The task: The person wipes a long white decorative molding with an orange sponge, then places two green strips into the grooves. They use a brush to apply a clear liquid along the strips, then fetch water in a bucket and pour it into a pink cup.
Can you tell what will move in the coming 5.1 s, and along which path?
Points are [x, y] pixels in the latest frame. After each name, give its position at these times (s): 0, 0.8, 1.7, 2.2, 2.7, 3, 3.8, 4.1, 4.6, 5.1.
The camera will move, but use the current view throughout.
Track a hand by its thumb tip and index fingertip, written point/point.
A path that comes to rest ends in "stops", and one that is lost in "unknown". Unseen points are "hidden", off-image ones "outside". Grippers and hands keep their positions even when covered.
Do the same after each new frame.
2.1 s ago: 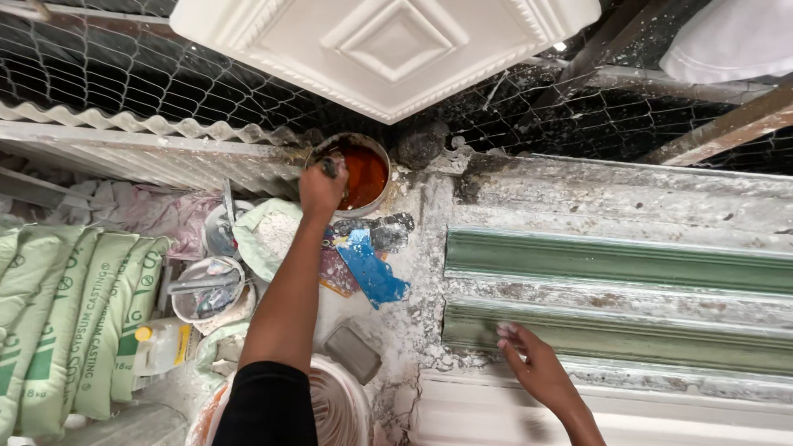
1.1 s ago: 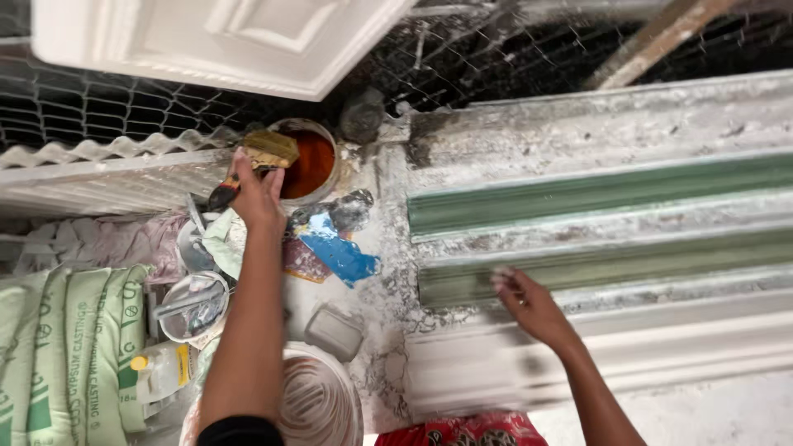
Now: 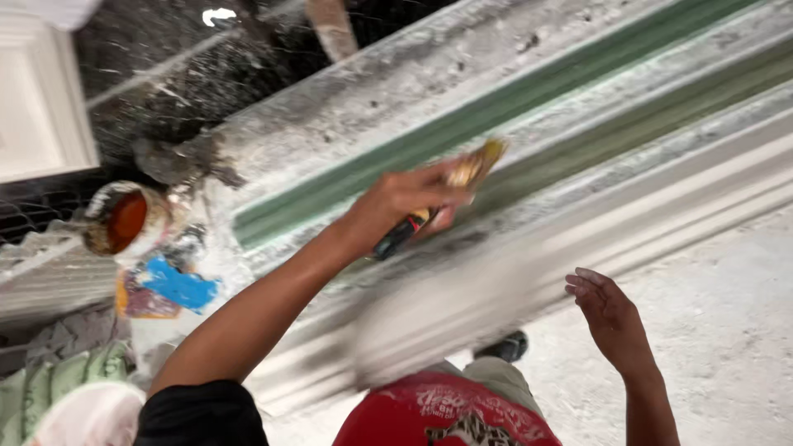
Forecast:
paintbrush with black-tipped handle: [440, 198] outside outside outside outside outside outside outside [491, 86] [287, 184]
left hand: [443, 213]/[464, 199] outside outside outside outside outside outside outside [492, 104]/[506, 84] [294, 196]/[300, 182]
right hand: [580, 290]/[577, 274] outside outside outside outside outside outside outside outside [514, 263]/[505, 258]

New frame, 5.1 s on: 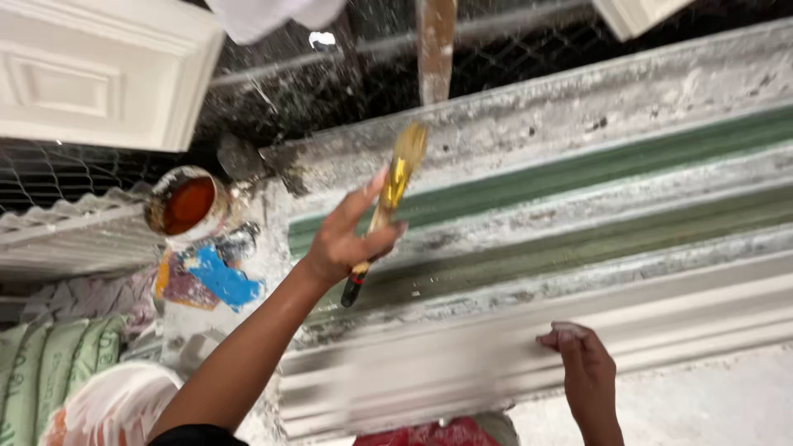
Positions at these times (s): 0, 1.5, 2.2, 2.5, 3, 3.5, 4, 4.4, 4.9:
paintbrush with black-tipped handle: [385, 213] [298, 315] [485, 278] [574, 255] [747, 208] outside outside outside outside
left hand: [387, 225]/[400, 215] [294, 326]/[299, 318] [474, 294]/[466, 282] [563, 274]/[547, 262] [747, 230]/[729, 211] outside outside outside outside
right hand: [568, 332]/[557, 324] [518, 386]/[512, 378] [575, 395]/[565, 386] [654, 406]/[643, 396] outside outside outside outside outside

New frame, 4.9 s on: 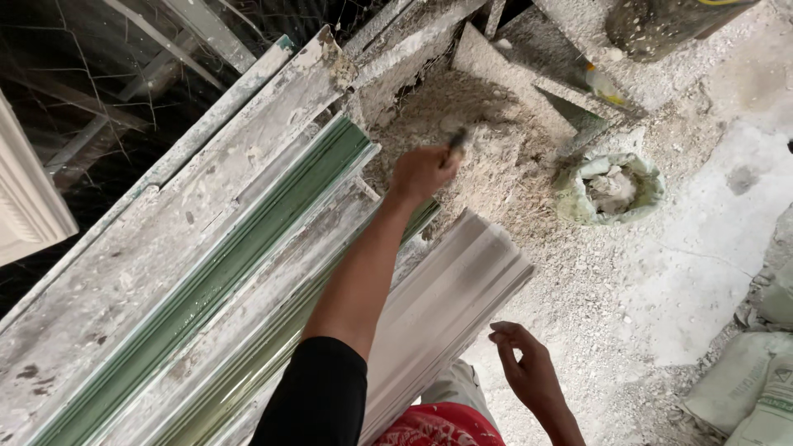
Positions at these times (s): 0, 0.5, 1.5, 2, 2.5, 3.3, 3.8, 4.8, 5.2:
paintbrush with black-tipped handle: [455, 147] [318, 261] outside outside outside outside outside [183, 398] [271, 313]
left hand: [463, 159]/[449, 168] [331, 265]/[322, 244] outside outside outside outside outside [193, 409]/[192, 394] [281, 317]/[276, 309]
right hand: [499, 338]/[494, 327] [450, 349]/[446, 336] outside outside outside outside outside outside outside

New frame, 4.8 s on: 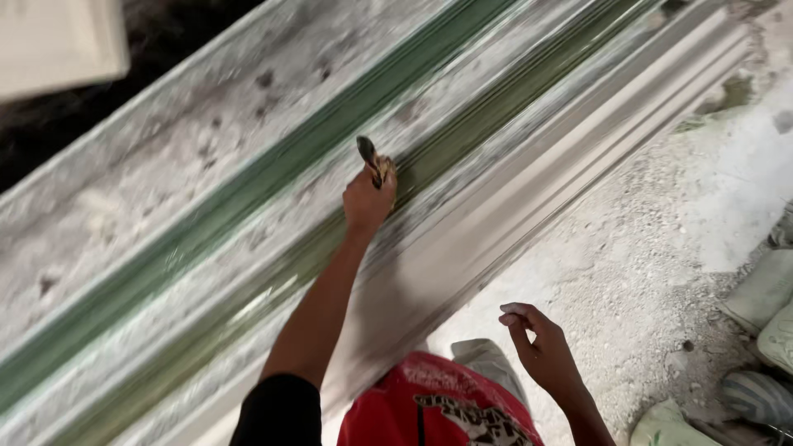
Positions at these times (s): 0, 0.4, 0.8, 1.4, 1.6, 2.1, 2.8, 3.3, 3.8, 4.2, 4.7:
paintbrush with black-tipped handle: [375, 166] [476, 92] [578, 6] outside [541, 54] [270, 255] outside outside outside outside outside
left hand: [390, 174]/[378, 168] [492, 92]/[477, 92] [591, 15]/[577, 20] [631, 0]/[613, 16] [557, 51]/[537, 51] [291, 256]/[284, 269] outside outside outside outside outside
right hand: [509, 320]/[505, 311] [543, 234]/[530, 237] [651, 155]/[634, 159] [683, 133]/[666, 139] [636, 121]/[620, 125] [434, 222]/[427, 225] [171, 370]/[173, 368] [57, 444]/[67, 429] outside outside outside

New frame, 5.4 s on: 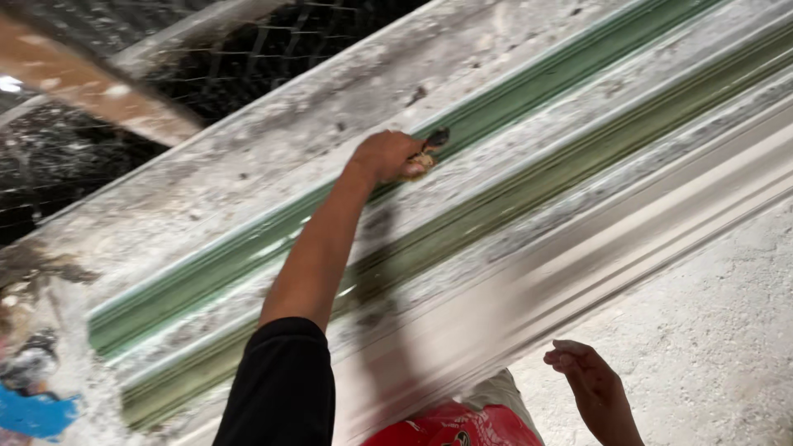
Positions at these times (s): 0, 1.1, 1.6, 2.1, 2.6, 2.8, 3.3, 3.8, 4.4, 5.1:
paintbrush with black-tipped handle: [425, 154] outside outside outside outside outside outside [571, 19] [369, 143] [185, 257]
left hand: [418, 170]/[415, 157] outside outside outside outside outside outside [580, 28]/[565, 12] [387, 144]/[369, 145] [194, 266]/[188, 257]
right hand: [563, 357]/[554, 345] outside outside outside outside outside outside [759, 122]/[735, 121] [468, 184]/[456, 168] [358, 235]/[390, 219]

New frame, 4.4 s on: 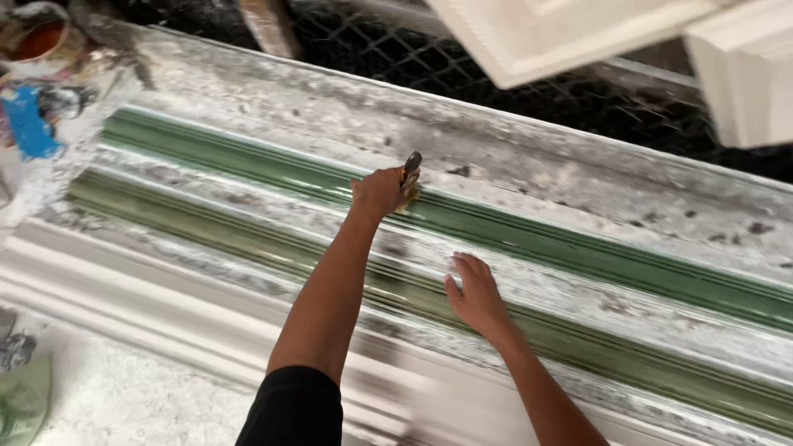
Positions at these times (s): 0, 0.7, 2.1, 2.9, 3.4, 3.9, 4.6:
paintbrush with black-tipped handle: [408, 180] [223, 136] [356, 162] [700, 247] outside outside outside
left hand: [418, 192]/[408, 181] [222, 146]/[225, 138] [360, 176]/[365, 170] [712, 264]/[693, 251] outside outside outside
right hand: [448, 276]/[453, 257] [344, 234]/[378, 247] [458, 281]/[474, 281] outside outside outside outside

